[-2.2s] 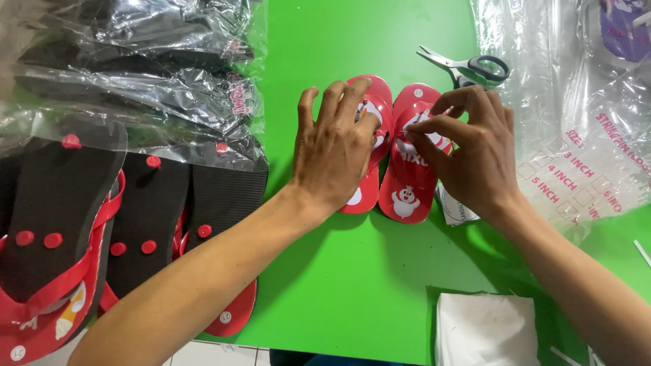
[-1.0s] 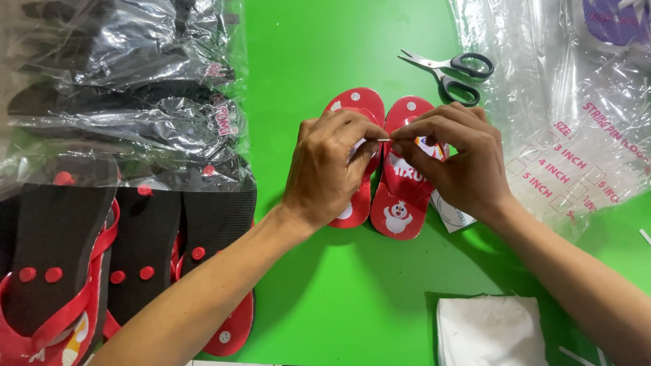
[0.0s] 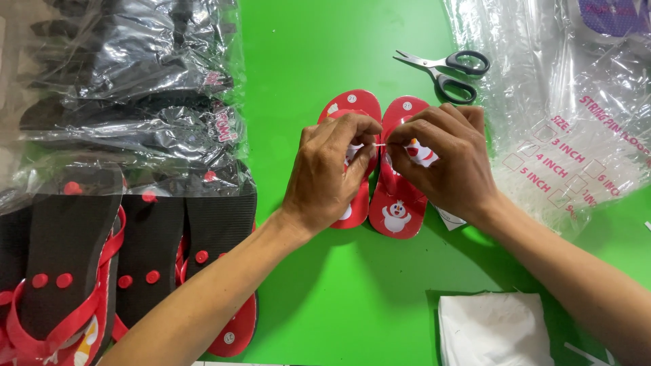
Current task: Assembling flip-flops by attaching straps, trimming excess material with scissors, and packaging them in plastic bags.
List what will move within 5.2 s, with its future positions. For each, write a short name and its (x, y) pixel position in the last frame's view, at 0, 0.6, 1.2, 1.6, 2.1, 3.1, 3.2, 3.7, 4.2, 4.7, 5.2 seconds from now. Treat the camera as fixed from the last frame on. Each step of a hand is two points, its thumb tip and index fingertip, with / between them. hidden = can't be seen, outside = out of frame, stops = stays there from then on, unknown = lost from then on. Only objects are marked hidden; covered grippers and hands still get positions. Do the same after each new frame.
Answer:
left hand: (374, 151)/(377, 134) (371, 153)/(382, 140) (370, 149)/(385, 137) (373, 153)/(387, 145) (377, 155)/(387, 149) (381, 152)/(379, 149) (380, 154)/(379, 150) (375, 151)/(379, 151) (378, 148)/(376, 148) (380, 145)/(380, 142) (381, 144)/(379, 144)
right hand: (393, 141)/(393, 146) (397, 146)/(393, 152) (394, 149)/(391, 150) (398, 150)/(394, 153) (400, 154)/(389, 151) (390, 147)/(390, 150) (390, 148)/(390, 151) (392, 148)/(391, 148) (384, 148)/(389, 141) stops

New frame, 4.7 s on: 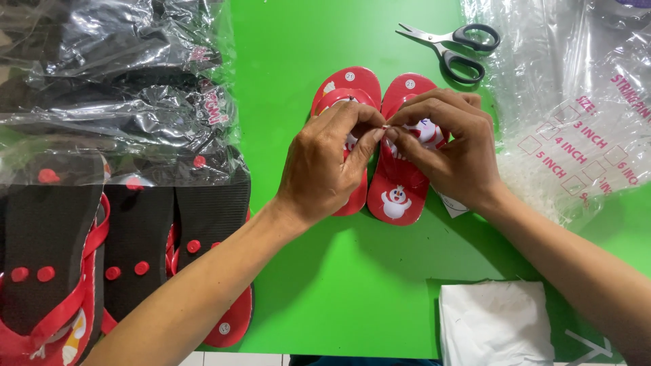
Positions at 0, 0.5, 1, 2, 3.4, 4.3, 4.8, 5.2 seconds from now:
black-handled scissors: (448, 45) (448, 45) (443, 44) (444, 37) (448, 159) (448, 159) (451, 151) (444, 124)
left hand: (382, 128)/(382, 126) (383, 128)/(380, 127) (370, 135)/(368, 134) (386, 130)/(391, 127) (388, 127)/(386, 126) (386, 133)/(383, 133) (384, 131)/(383, 133) (387, 127)/(385, 125)
right hand: (388, 125)/(393, 123) (389, 128)/(392, 122) (463, 75)/(457, 35) (468, 53)/(449, 24) (462, 187)/(452, 147) (464, 181)/(454, 148) (464, 172)/(455, 141) (447, 162)/(450, 107)

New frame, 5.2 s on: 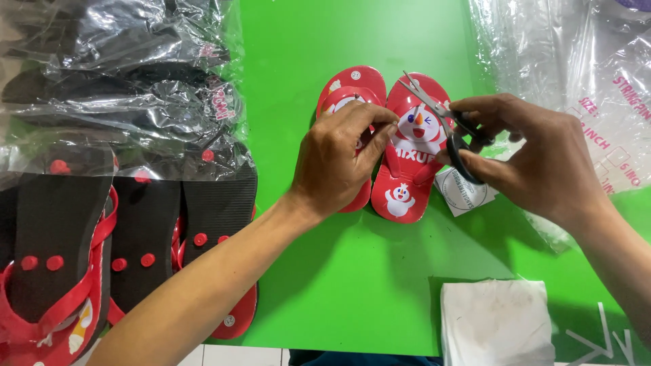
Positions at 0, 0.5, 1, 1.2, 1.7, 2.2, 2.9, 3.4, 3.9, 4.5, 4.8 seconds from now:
red snowman flip-flop: (353, 137) (353, 137) (353, 137) (353, 137) (353, 146) (348, 150) stops
black-handled scissors: (450, 124) (446, 57) (420, 56) (431, 59) stops
thin plastic string pin loop: (395, 125) (383, 122) (379, 163) (379, 163) (379, 163) (379, 163) (379, 163) (379, 163) hidden hidden hidden
stack of clear plastic bags with white headers: hidden hidden hidden hidden hidden outside outside outside outside (296, 196) (302, 193)
left hand: (395, 126)/(392, 124) (375, 119)/(380, 116) (342, 126)/(370, 114) (336, 118)/(362, 86) (348, 143)/(351, 92) (379, 293)/(382, 245) (364, 297)/(355, 255) (372, 307)/(364, 260) (320, 302)/(347, 170) (322, 214)/(335, 149) (346, 215)/(343, 158)
right hand: (452, 162)/(457, 107) (455, 88)/(463, 40) (429, 73)/(431, 55) (420, 128)/(411, 94) (408, 109)/(396, 95) outside outside unknown

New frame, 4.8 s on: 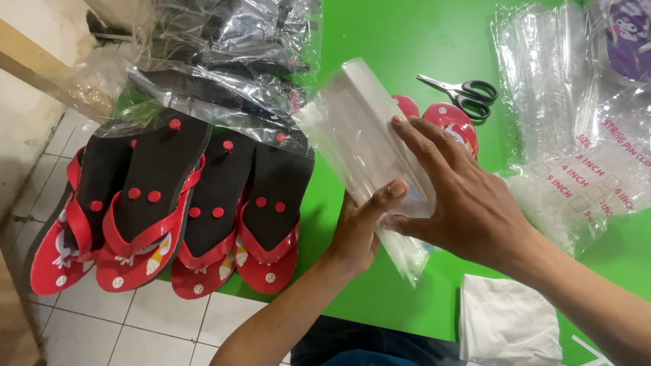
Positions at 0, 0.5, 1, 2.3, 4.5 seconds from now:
stack of clear plastic bags with white headers: (368, 163) (403, 167) (406, 160) (423, 160) outside
left hand: (398, 186)/(391, 154) (378, 183)/(388, 177) (361, 196)/(353, 172) (357, 175)/(331, 135) (369, 213)/(365, 200)
right hand: (387, 228)/(400, 121) (442, 180)/(448, 105) (480, 142)/(475, 111) (523, 151)/(511, 118) outside

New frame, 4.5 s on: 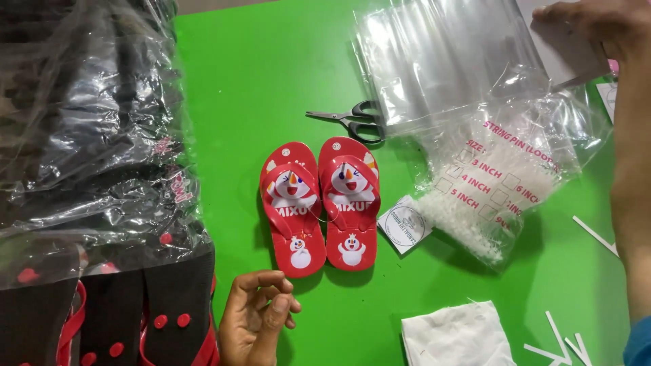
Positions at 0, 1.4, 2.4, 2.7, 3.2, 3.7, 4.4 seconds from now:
stack of clear plastic bags with white headers: (473, 56) (403, 154) stops
single clear plastic bag with white header: hidden hidden (325, 202) (310, 178) (302, 194) (297, 172) (303, 148)
left hand: (283, 299)/(280, 280) outside (339, 308)/(240, 159) (339, 234)/(290, 167) (319, 278)/(291, 213) (300, 250)/(284, 196) (279, 158)/(278, 146)

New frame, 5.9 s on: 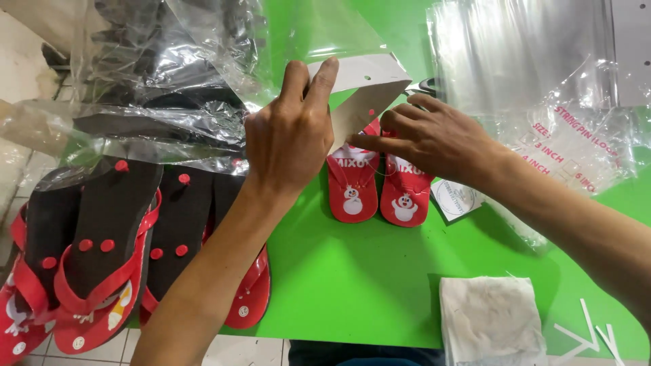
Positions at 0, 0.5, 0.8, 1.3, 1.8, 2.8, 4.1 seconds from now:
red snowman flip-flop: (352, 169) (361, 155) (406, 149) (387, 181) (379, 182) (362, 179) (331, 135)
red snowman flip-flop: (407, 168) (402, 208) (420, 223) (433, 122) (423, 151) (386, 131) (387, 120)
thin plastic string pin loop: (382, 174) (374, 188) (400, 183) hidden hidden hidden hidden
single clear plastic bag with white header: (331, 56) (326, 56) (313, 66) (324, 88) (335, 84) (335, 91) (337, 92)
left hand: (308, 89)/(328, 57) (307, 86)/(324, 54) (319, 97)/(333, 67) (386, 131)/(383, 108) (365, 141)/(374, 113) (377, 146)/(389, 132) (394, 147)/(397, 126)
right hand: (409, 150)/(353, 136) (396, 176)/(388, 164) (438, 196)/(428, 177) (413, 140)/(424, 141) (399, 182)/(398, 150) (401, 183)/(409, 158) (396, 183)/(387, 177)

